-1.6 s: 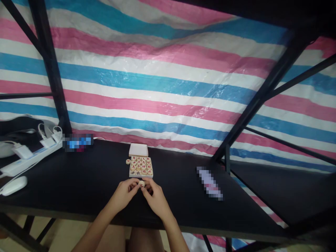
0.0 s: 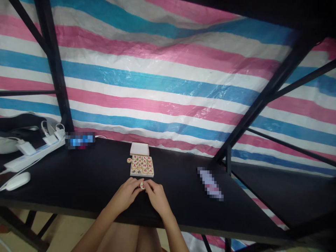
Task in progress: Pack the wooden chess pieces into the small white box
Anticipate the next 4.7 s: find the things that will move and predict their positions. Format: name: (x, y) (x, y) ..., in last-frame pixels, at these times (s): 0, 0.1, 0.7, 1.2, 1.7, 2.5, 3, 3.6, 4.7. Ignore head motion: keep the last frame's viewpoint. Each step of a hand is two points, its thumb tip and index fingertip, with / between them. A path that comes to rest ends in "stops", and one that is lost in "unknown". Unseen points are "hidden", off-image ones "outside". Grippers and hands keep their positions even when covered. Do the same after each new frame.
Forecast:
left hand: (142, 188)/(147, 181) (141, 188)/(147, 181) (140, 187)/(145, 178) (142, 183)/(144, 184) (142, 185)/(144, 185) (141, 172)/(142, 172) (135, 173)/(138, 173) (131, 167)/(134, 165) (135, 171)/(136, 173)
right hand: (144, 182)/(139, 185) (143, 184)/(139, 184) (143, 185)/(139, 183) (144, 185)/(140, 181) (145, 186)/(141, 181) (150, 183)/(147, 178) (149, 183)/(148, 173) (150, 182)/(148, 173) (150, 181)/(148, 176)

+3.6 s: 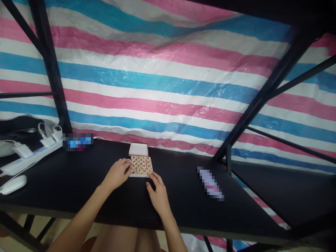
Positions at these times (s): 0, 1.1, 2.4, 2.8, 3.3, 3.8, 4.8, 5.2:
small white box of chess pieces: (141, 166) (141, 166) (141, 166) (141, 166) (141, 166) (141, 168) (140, 162) (141, 158)
box lid with yellow printed top: (139, 149) (139, 149) (142, 146) (145, 147) (141, 165) (141, 165) (141, 165) (142, 156)
left hand: (130, 168)/(133, 165) (134, 172)/(135, 174) (135, 148)/(135, 146) (133, 149)/(135, 145) (133, 160)/(137, 161) (137, 165)/(135, 165) (131, 160)/(134, 160) (136, 159)/(135, 154)
right hand: (149, 183)/(147, 174) (149, 182)/(147, 176) (152, 152)/(150, 151) (151, 152)/(151, 153) (151, 160)/(149, 159) (147, 163)/(148, 167) (150, 165)/(147, 163) (151, 158)/(152, 152)

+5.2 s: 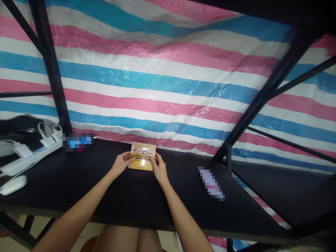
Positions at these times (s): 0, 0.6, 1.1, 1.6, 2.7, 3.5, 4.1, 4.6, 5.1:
small white box of chess pieces: (142, 157) (142, 153) (147, 155) (143, 158) (141, 159) (143, 159) (141, 164) (140, 172) (140, 171)
box lid with yellow printed top: (142, 156) (143, 152) (149, 157) (143, 158) (141, 158) (143, 161) (141, 162) (140, 168) (141, 158)
left hand: (136, 159)/(135, 154) (139, 162)/(138, 155) (145, 170)/(148, 160) (138, 164)/(141, 161) (138, 161)/(138, 161) (132, 159)/(136, 158) (134, 158)/(134, 161) (135, 166)/(129, 169) (133, 153)/(127, 162)
right hand: (151, 158)/(153, 152) (151, 157)/(154, 152) (147, 159)/(145, 158) (149, 158)/(148, 156) unknown

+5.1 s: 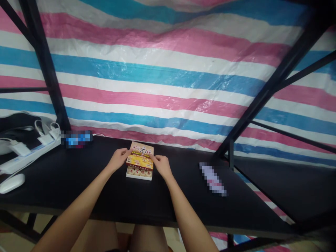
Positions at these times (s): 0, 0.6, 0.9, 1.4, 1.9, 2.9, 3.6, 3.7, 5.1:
box lid with yellow printed top: (141, 155) (142, 147) (143, 144) (141, 149) stops
left hand: (133, 150)/(127, 159) (133, 147)/(136, 145) (135, 150)/(135, 147) (130, 152)/(133, 151) (133, 157)/(134, 156) (135, 156)/(135, 156) (134, 158)/(135, 155) (133, 157)/(134, 155) (129, 156)/(134, 154)
right hand: (151, 155)/(154, 165) (153, 149)/(153, 145) (151, 151)/(151, 149) (154, 158)/(152, 157) (152, 160)/(150, 157) (151, 160)/(148, 157) (150, 160)/(147, 159) (150, 160)/(147, 160) (155, 155)/(155, 155)

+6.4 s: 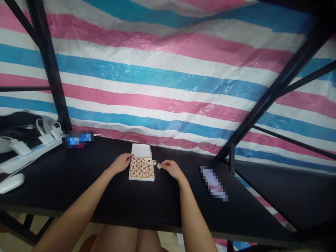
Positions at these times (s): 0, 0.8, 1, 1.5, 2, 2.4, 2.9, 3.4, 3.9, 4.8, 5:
round wooden chess piece: hidden (152, 167) (153, 166) (157, 172) stops
round wooden chess piece: hidden hidden hidden hidden (152, 174) (161, 176) (159, 176) (158, 176) stops
round wooden chess piece: hidden hidden hidden hidden hidden hidden hidden (145, 171) (159, 161) stops
right hand: (160, 163)/(161, 165) (149, 171)/(149, 170) (152, 167)/(153, 167) (157, 169)/(160, 172) (150, 178)/(148, 176) (161, 173)/(163, 176) (153, 171)/(153, 173) (146, 171)/(146, 169) (162, 161)/(159, 162) (162, 167)/(152, 161) (159, 164)/(153, 158)

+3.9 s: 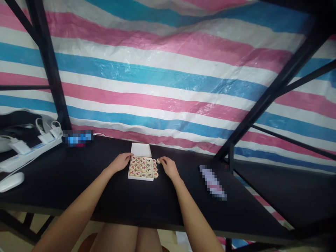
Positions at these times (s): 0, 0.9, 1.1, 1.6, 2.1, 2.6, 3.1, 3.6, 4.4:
round wooden chess piece: hidden hidden hidden (144, 166) (162, 168) (160, 168) stops
round wooden chess piece: hidden hidden hidden hidden hidden hidden hidden (144, 164) (160, 172)
right hand: (161, 160)/(159, 161) (162, 167)/(151, 161) (159, 164)/(152, 158) (145, 170)/(145, 168) (164, 171)/(162, 164) (160, 171)/(160, 161) (159, 169)/(158, 161) (142, 166)/(142, 166) (161, 175)/(161, 175)

